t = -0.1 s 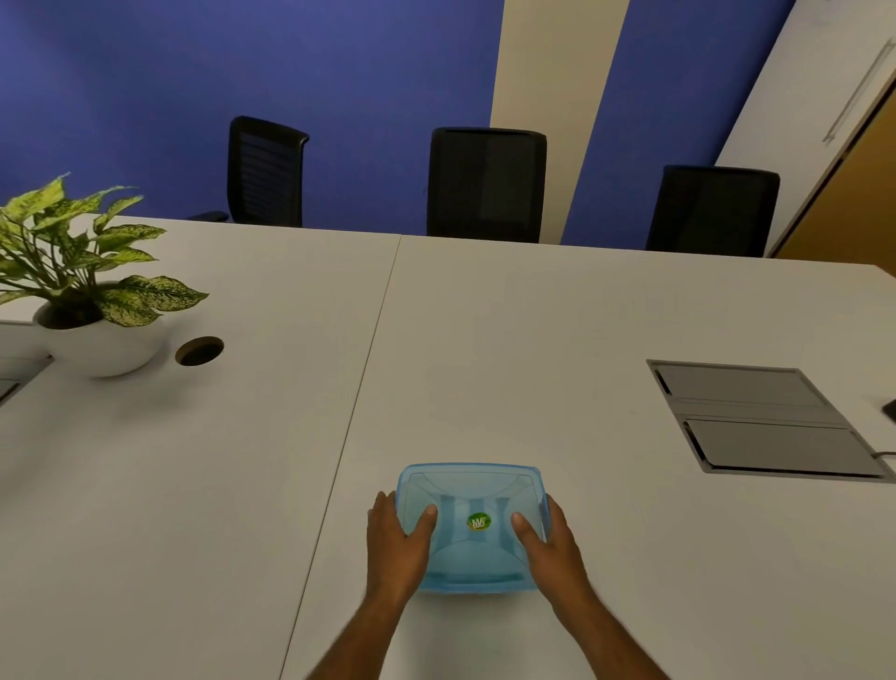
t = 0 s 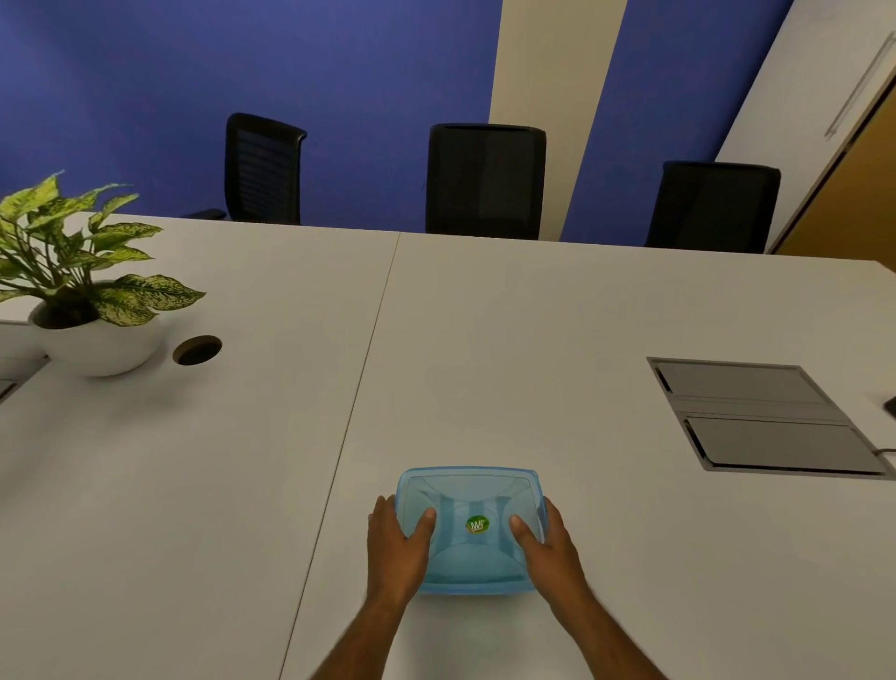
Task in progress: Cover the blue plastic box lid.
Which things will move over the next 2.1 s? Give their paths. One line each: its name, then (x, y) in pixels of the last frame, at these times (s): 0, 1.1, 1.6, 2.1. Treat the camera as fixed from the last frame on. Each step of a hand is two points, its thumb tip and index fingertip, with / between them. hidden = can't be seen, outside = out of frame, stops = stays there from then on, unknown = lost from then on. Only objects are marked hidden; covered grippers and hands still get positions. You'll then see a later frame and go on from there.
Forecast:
left hand: (431, 511)/(415, 506) (431, 515)/(406, 508) (403, 470)/(404, 493) (420, 474)/(403, 487)
right hand: (516, 517)/(535, 496) (500, 525)/(527, 523) stops

